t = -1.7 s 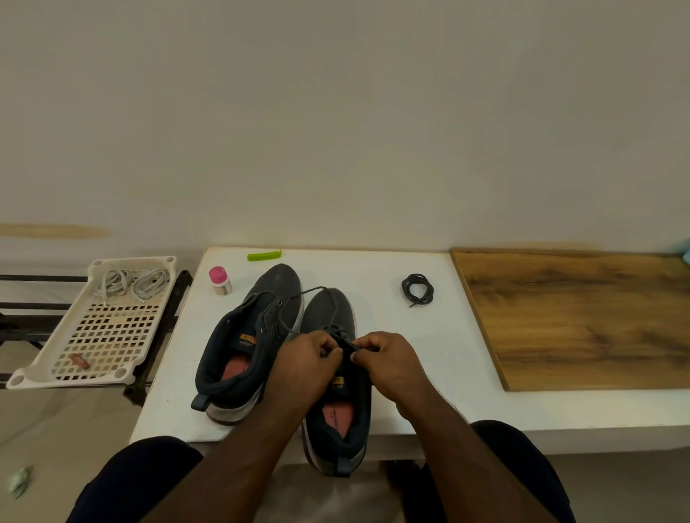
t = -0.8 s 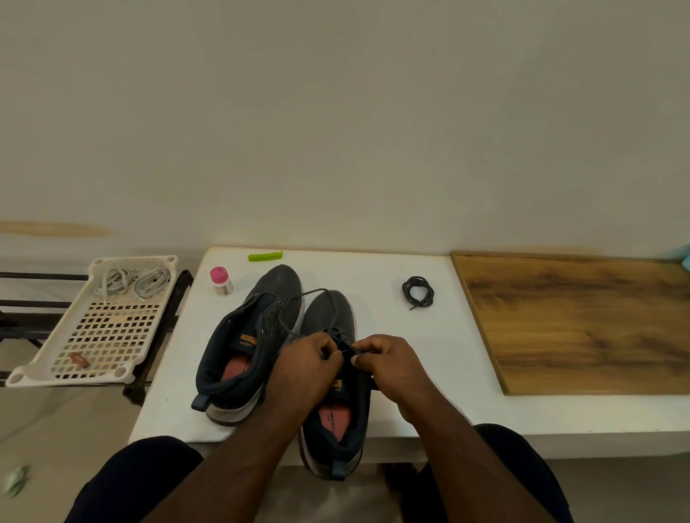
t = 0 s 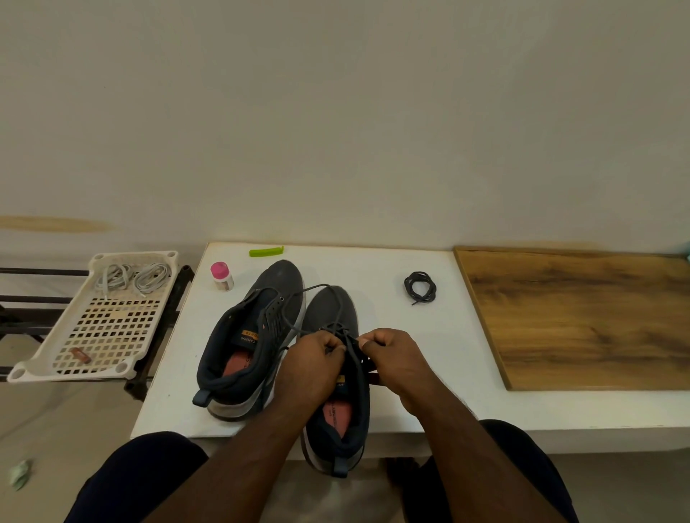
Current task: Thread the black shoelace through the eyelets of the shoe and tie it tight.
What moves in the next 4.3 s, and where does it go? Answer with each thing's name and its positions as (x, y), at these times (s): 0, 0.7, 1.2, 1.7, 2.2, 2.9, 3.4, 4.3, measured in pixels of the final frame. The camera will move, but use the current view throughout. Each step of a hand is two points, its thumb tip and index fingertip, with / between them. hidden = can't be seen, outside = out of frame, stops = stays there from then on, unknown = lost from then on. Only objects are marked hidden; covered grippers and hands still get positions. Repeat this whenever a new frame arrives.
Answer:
black shoelace: (333, 327) (345, 330) (348, 331) (351, 330) (357, 328) (359, 327) (367, 330) (342, 332)
left hand: (341, 344)/(347, 354) (348, 360)/(343, 338) (339, 358)/(355, 340) (336, 358)/(359, 338) (338, 356)/(367, 343) (339, 357)/(363, 344) (339, 358)/(363, 344) (329, 304)/(344, 310)
right hand: (364, 341)/(353, 352) (377, 339)/(367, 343) (368, 325)/(360, 328) (369, 315)/(365, 319) (363, 325)/(362, 327) (370, 311)/(370, 306) (367, 326)/(364, 322) (342, 343)/(326, 341)

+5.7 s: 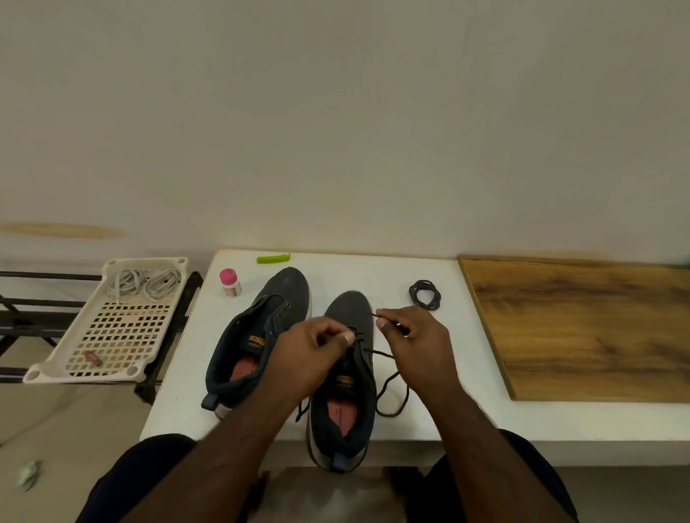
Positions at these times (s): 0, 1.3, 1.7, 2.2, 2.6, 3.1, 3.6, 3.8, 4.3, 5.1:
black shoelace: (372, 349) (342, 350) (340, 350) (339, 350) (335, 350) (336, 350) (330, 349) (332, 349) (332, 352) (321, 346)
left hand: (349, 334)/(352, 339) (333, 343)/(332, 353) (320, 345)/(329, 353) (321, 345)/(331, 349) (325, 349)/(330, 352) (328, 348)/(330, 354) (305, 322)/(314, 326) (309, 319)/(316, 325) (319, 349)/(327, 349) (289, 308)/(298, 323)
right hand: (384, 320)/(377, 311) (343, 352)/(339, 358) (344, 353)/(341, 361) (342, 351)/(339, 358) (346, 350)/(347, 348) (332, 374)/(328, 358) (324, 374)/(326, 356) (318, 378)/(322, 355) (319, 378)/(324, 359) (319, 378)/(326, 364)

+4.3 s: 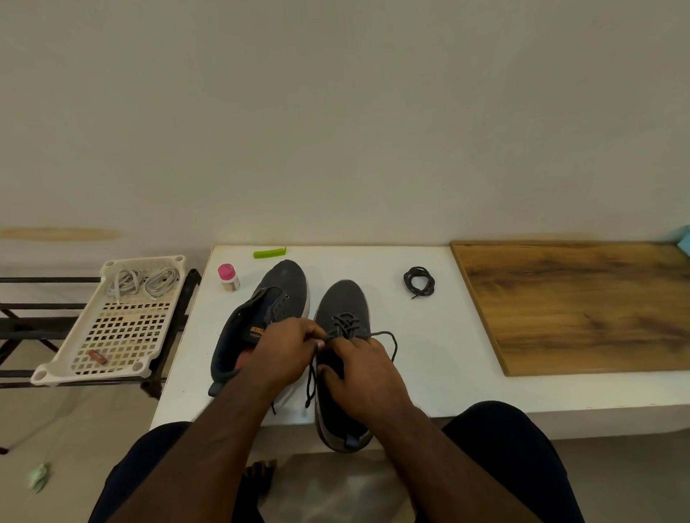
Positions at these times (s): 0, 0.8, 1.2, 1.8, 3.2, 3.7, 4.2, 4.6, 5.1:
black shoelace: (332, 338) (321, 331) (309, 336) (323, 334) (327, 332) (327, 333) (339, 328) stops
left hand: (319, 336)/(327, 335) (289, 297)/(298, 310) (279, 292)/(292, 306) (303, 317)/(308, 324) (310, 308)/(330, 310) (301, 299)/(318, 294) (338, 319)/(354, 312) (337, 325)/(342, 322) (349, 340)/(350, 345)
right hand: (321, 362)/(325, 344) (321, 362)/(327, 349) (320, 362)/(326, 348) (324, 365)/(335, 341) (348, 323)/(346, 299) (338, 336)/(330, 327) (356, 325)/(348, 321) (356, 339)/(369, 335) (367, 344)/(361, 350)

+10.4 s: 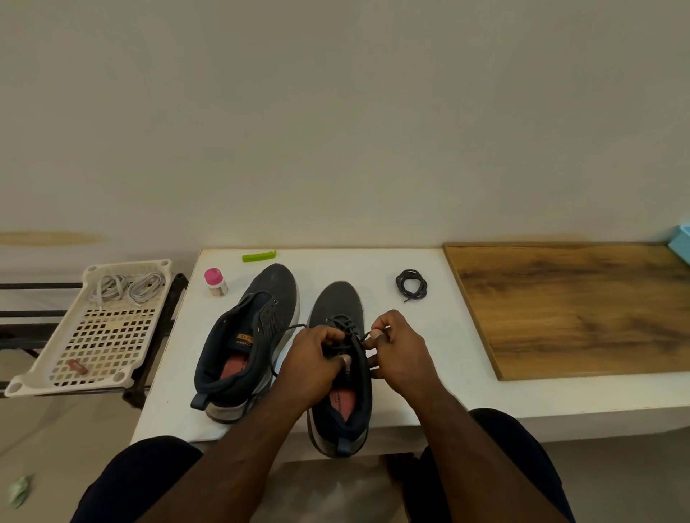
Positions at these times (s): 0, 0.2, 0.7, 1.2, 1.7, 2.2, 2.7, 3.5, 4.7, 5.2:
black shoelace: (345, 330) (346, 330) (347, 331) (356, 330) (355, 331) (359, 331) (357, 335) (331, 329) (339, 335) (341, 332)
left hand: (347, 355)/(347, 335) (349, 359)/(359, 331) (343, 359)/(361, 339) (343, 358)/(365, 339) (340, 358)/(360, 338) (342, 360)/(362, 341) (344, 360)/(361, 342) (295, 303)/(308, 301) (321, 349)/(324, 355) (334, 354)/(330, 352)
right hand: (374, 333)/(370, 332) (360, 337)/(356, 337) (368, 314)/(367, 312) (358, 329)/(356, 328) (370, 313)/(362, 315) (362, 317)/(362, 315) (361, 317)/(358, 321) (363, 338)/(350, 338) (353, 344)/(357, 323) (352, 345)/(346, 331)

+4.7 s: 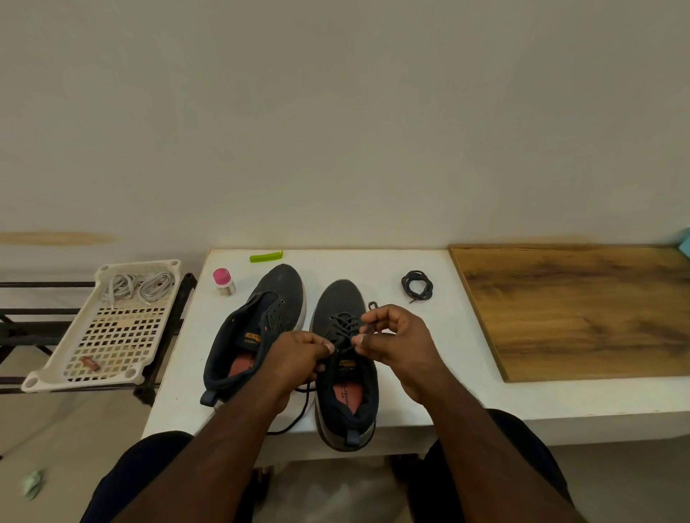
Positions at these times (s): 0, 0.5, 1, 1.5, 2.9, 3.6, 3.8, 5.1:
black shoelace: (345, 334) (347, 332) (341, 335) (338, 336) (326, 352) (319, 355) stops
left hand: (327, 348)/(330, 354) (340, 353)/(336, 352) (330, 351)/(332, 355) (324, 348)/(332, 346) (311, 337)/(315, 328) (298, 314)/(297, 332) (297, 306)/(293, 334) (300, 318)/(307, 318)
right hand: (359, 344)/(363, 323) (358, 345)/(352, 331) (348, 346)/(342, 339) (345, 347)/(342, 341) (326, 388)/(322, 370) (327, 385)/(322, 363) (326, 383)/(323, 359) (332, 374)/(316, 351)

